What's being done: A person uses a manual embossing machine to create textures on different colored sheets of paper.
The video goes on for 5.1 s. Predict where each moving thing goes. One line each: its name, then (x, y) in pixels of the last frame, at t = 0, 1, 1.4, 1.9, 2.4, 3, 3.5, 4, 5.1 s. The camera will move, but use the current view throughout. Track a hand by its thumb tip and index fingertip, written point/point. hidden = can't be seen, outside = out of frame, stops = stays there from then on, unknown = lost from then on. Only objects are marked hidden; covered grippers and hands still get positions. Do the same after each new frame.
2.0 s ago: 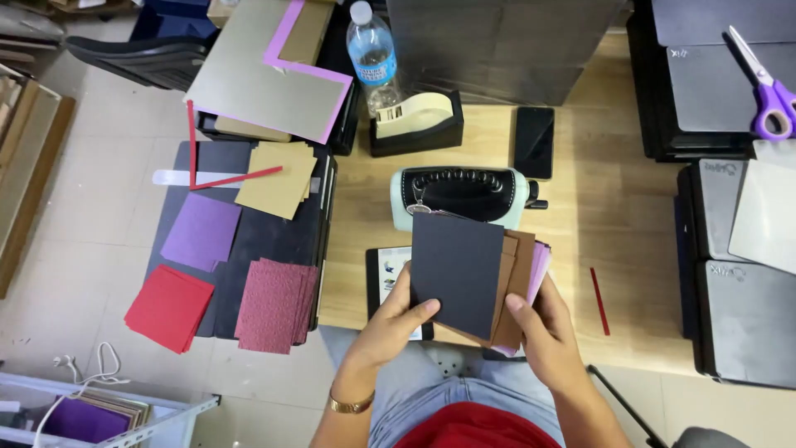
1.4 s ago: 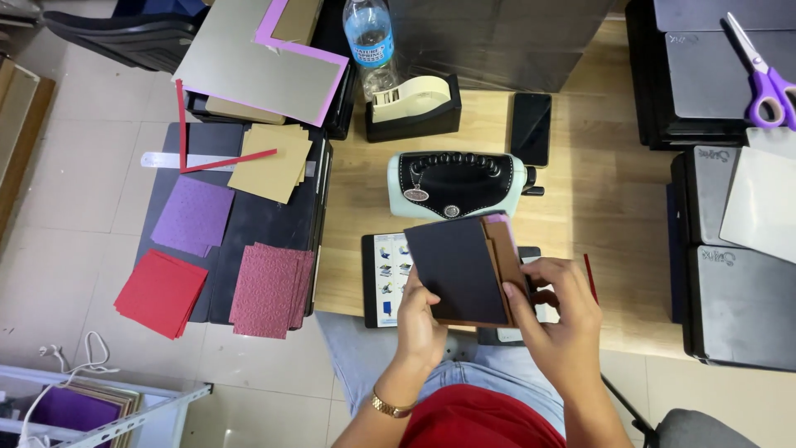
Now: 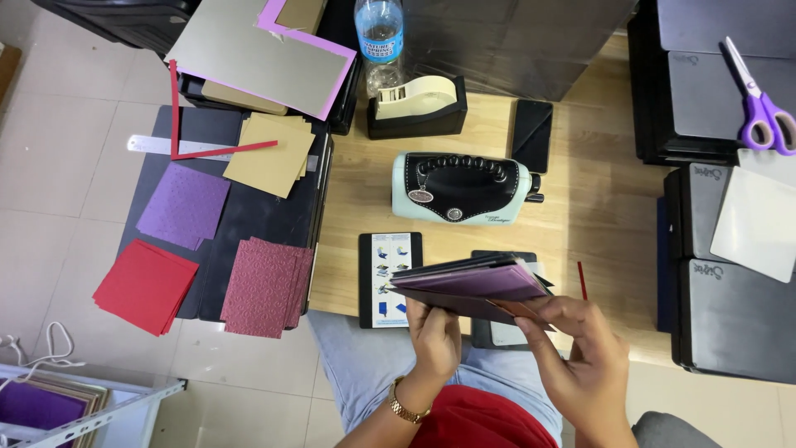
stack of black and purple paper sheets: (466, 286) (432, 262) (354, 267) (452, 290) (429, 284) (255, 68) stops
stack of brown paper sheets: (512, 307) (638, 259) (520, 292) (525, 290) (525, 290) (525, 290) (526, 287) (545, 288) (567, 250)
plain black embossing plate: (488, 326) (488, 326) (488, 326) (488, 326) (488, 326) (488, 326) (488, 326) (516, 283) (487, 286)
translucent embossing folder: (510, 330) (510, 330) (510, 330) (510, 330) (510, 330) (510, 330) (510, 330) (510, 330) (486, 303)
left hand: (451, 310)/(444, 291) (411, 283)/(395, 259) (347, 288)/(324, 267) (426, 300)/(416, 289) (400, 294)/(401, 276) (240, 94)/(223, 92) (419, 226)/(402, 202) (491, 342)/(494, 294) (467, 350)/(478, 313)
right hand: (524, 324)/(543, 316) (689, 280)/(717, 263) (547, 295)/(550, 280) (459, 310)/(477, 270) (444, 293)/(448, 267) (550, 306)/(564, 288) (538, 302)/(557, 285) (558, 302)/(576, 292) (588, 274)/(605, 257)

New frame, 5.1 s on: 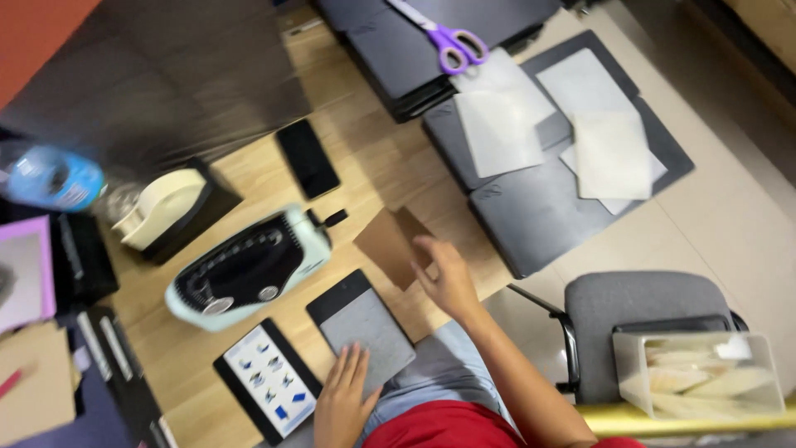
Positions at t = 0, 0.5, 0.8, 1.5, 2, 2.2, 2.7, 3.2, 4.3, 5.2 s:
single brown paper sheet: hidden hidden hidden hidden hidden hidden hidden hidden (408, 246) (398, 318)
translucent embossing folder: (368, 337) (424, 241) (505, 144) (511, 132) stops
cream translucent embossing folder: (612, 154) (604, 148) (594, 187) (590, 196) stops
translucent patterned embossing folder: (582, 86) (582, 86) (582, 86) (576, 86) (614, 76) (400, 281) (367, 339) (371, 342) (358, 354) (354, 355)
left hand: (382, 388)/(367, 351) (389, 282)/(422, 264) (486, 174)/(515, 158) (415, 282)/(414, 249) (310, 370)/(285, 351) (388, 363)/(319, 330) (394, 381)/(357, 326) (393, 393)/(360, 328) (350, 342)/(348, 315) (344, 340)/(348, 316)
right hand: (416, 263)/(417, 240) (576, 178)/(640, 152) (574, 219)/(623, 192) (580, 114)/(620, 75) (666, 117)/(643, 121) (429, 282)/(430, 245) (406, 314)/(404, 287) (389, 303)/(401, 232) (420, 257)/(431, 239) (416, 332)/(418, 326)

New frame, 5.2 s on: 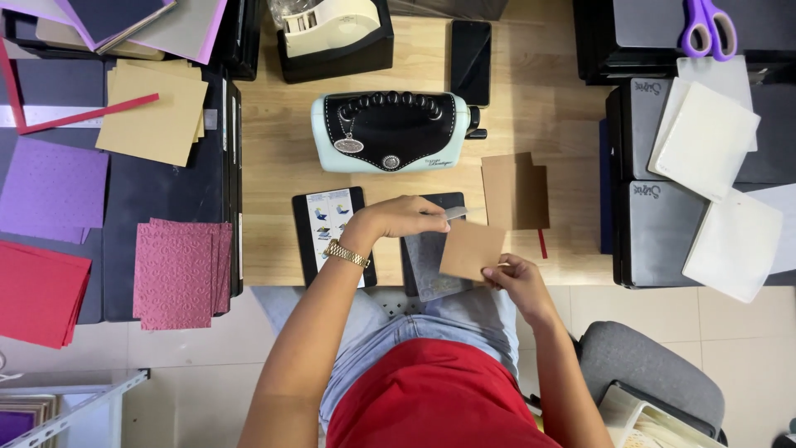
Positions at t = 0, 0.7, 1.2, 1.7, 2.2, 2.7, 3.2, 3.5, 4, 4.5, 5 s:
single brown paper sheet: (473, 251) (435, 257) (435, 257) (450, 257) (444, 253) (441, 251) (441, 241) (439, 247) (443, 244) (447, 241) (428, 250)
plain black embossing plate: (433, 245) (433, 245) (433, 245) (433, 245) (433, 245) (433, 245) (436, 236) (437, 241) (454, 243) (447, 238) (428, 249)
black embossing plate with instruction label: (330, 231) (330, 231) (330, 231) (330, 231) (330, 231) (330, 231) (330, 231) (330, 231) (330, 231) (336, 237) (349, 244)
translucent patterned embossing folder: (437, 255) (439, 253) (440, 254) (445, 251) (439, 250) (438, 246) (441, 239) (439, 246) (453, 240) (447, 242) (428, 250)
left hand: (457, 233)/(447, 220) (462, 237)/(449, 220) (461, 240)/(446, 220) (453, 298)/(444, 236) (447, 302)/(442, 235) (444, 293)/(439, 225) (439, 280)/(410, 224) (423, 236)/(399, 218) (426, 243)/(421, 239) (350, 245)/(300, 224) (346, 287)/(328, 260)
right hand: (484, 272)/(487, 268) (453, 261)/(457, 241) (450, 261)/(460, 242) (465, 266)/(471, 269) (488, 273)/(482, 248) (462, 276)/(468, 251) (456, 264)/(476, 236) (457, 264)/(472, 238) (455, 248)/(467, 242) (454, 257)/(462, 237) (440, 257)/(441, 238)

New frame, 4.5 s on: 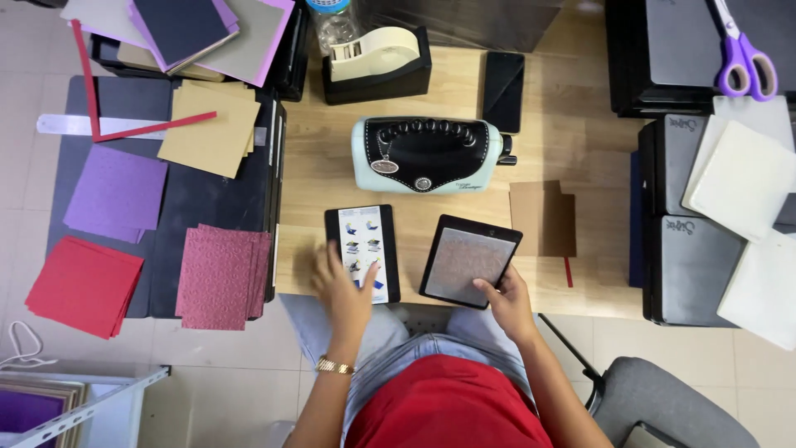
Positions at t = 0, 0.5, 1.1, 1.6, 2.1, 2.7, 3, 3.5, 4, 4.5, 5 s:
single brown paper sheet: (470, 264) (451, 272) hidden hidden hidden hidden hidden hidden hidden hidden hidden
plain black embossing plate: (470, 261) (451, 270) (479, 268) (458, 268) (443, 276) (439, 263) (433, 250) (423, 245) (420, 230) stops
black embossing plate with instruction label: (362, 254) (375, 261) (445, 265) (456, 264) (442, 272) (439, 260) (432, 247) (423, 242) (420, 228) stops
translucent patterned embossing folder: (470, 265) (451, 272) hidden hidden hidden hidden hidden hidden hidden hidden hidden
left hand: (376, 263)/(330, 240) (370, 304)/(355, 276) (476, 315)/(466, 261) (442, 274)/(394, 225) (433, 270)/(421, 270) (436, 273)/(423, 258) (432, 266)/(403, 241) (429, 259)/(388, 229) (426, 228)/(396, 203) (427, 227)/(401, 202) (420, 220)/(406, 192)
right hand: (476, 281)/(485, 261) (463, 280)/(464, 260) (474, 276)/(463, 261) (478, 273)/(473, 251) (455, 272)/(465, 266) (457, 274)/(466, 255) (447, 270)/(461, 236) (435, 262)/(453, 229) (433, 229)/(452, 200) (432, 161)/(451, 118) (437, 155)/(457, 105)

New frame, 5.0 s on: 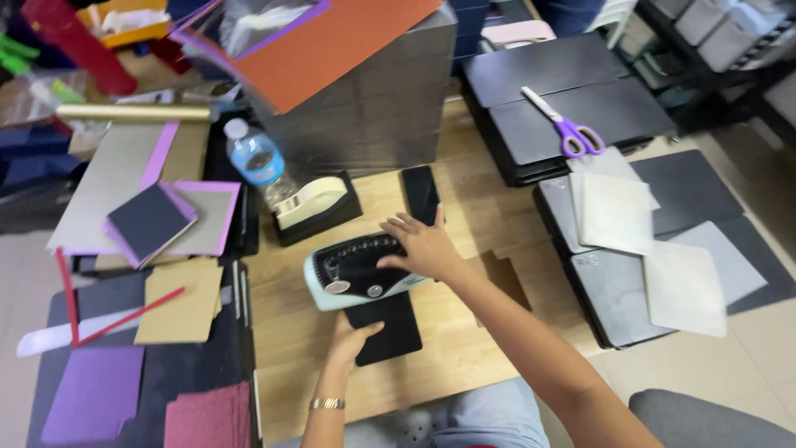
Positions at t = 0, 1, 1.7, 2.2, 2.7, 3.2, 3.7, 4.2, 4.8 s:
translucent embossing folder: (617, 213) (654, 205) (711, 307) (554, 334) (407, 396) (336, 415) (314, 386) (289, 371) (287, 389)
cream translucent embossing folder: (685, 287) (685, 287) (687, 302) (544, 322) (414, 395) (342, 409) (316, 379) (293, 364) hidden
bunch of white translucent embossing folders: (604, 167) (635, 167) (678, 279) (521, 285) (399, 370) (311, 367) (294, 343) (287, 336) hidden
purple-handled scissors: (566, 127) (566, 127) (566, 127) (566, 127) (557, 119) (569, 166) (404, 383) (317, 371) (301, 368)
left hand: (384, 323)/(367, 302) (399, 370)/(380, 351) (583, 331)/(562, 309) (539, 316)/(531, 307) (408, 429)/(402, 394) (329, 413)/(306, 387) (305, 389)/(265, 385) (330, 398)/(293, 378) (336, 319)/(316, 294)
right hand: (376, 266)/(381, 223) (655, 185)/(707, 173) (704, 283)/(752, 264) (551, 322)/(565, 282) (554, 128)/(575, 120) (570, 167)/(559, 163) (406, 393)/(394, 371) (319, 397)/(309, 359) (434, 306)/(436, 288)

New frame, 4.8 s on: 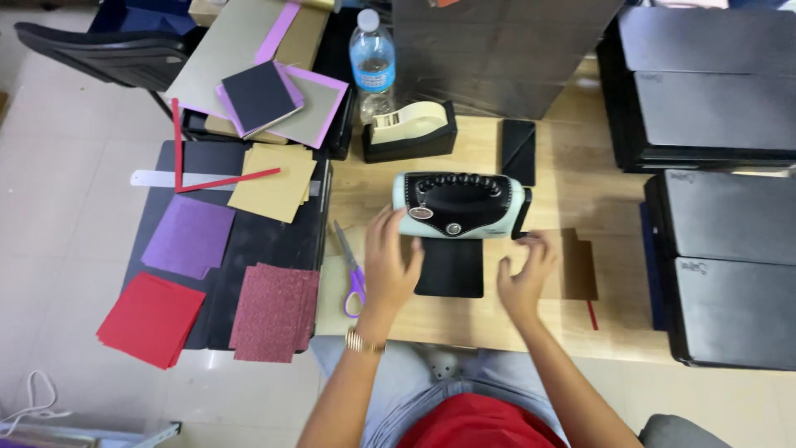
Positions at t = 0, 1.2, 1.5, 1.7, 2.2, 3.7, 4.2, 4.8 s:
mint and black hand-crank embossing machine: (458, 205) (471, 230) (470, 231) (470, 233) (465, 235) (471, 227) (468, 234) (467, 237)
left hand: (415, 238)/(405, 207) (502, 201)/(490, 227) stops
right hand: (505, 259)/(516, 242) (568, 255)/(557, 276) (548, 162)/(542, 177) (548, 245)/(543, 258) (536, 217)/(529, 231) (587, 235)/(575, 270) (545, 246)/(535, 255) (537, 218)/(532, 236)

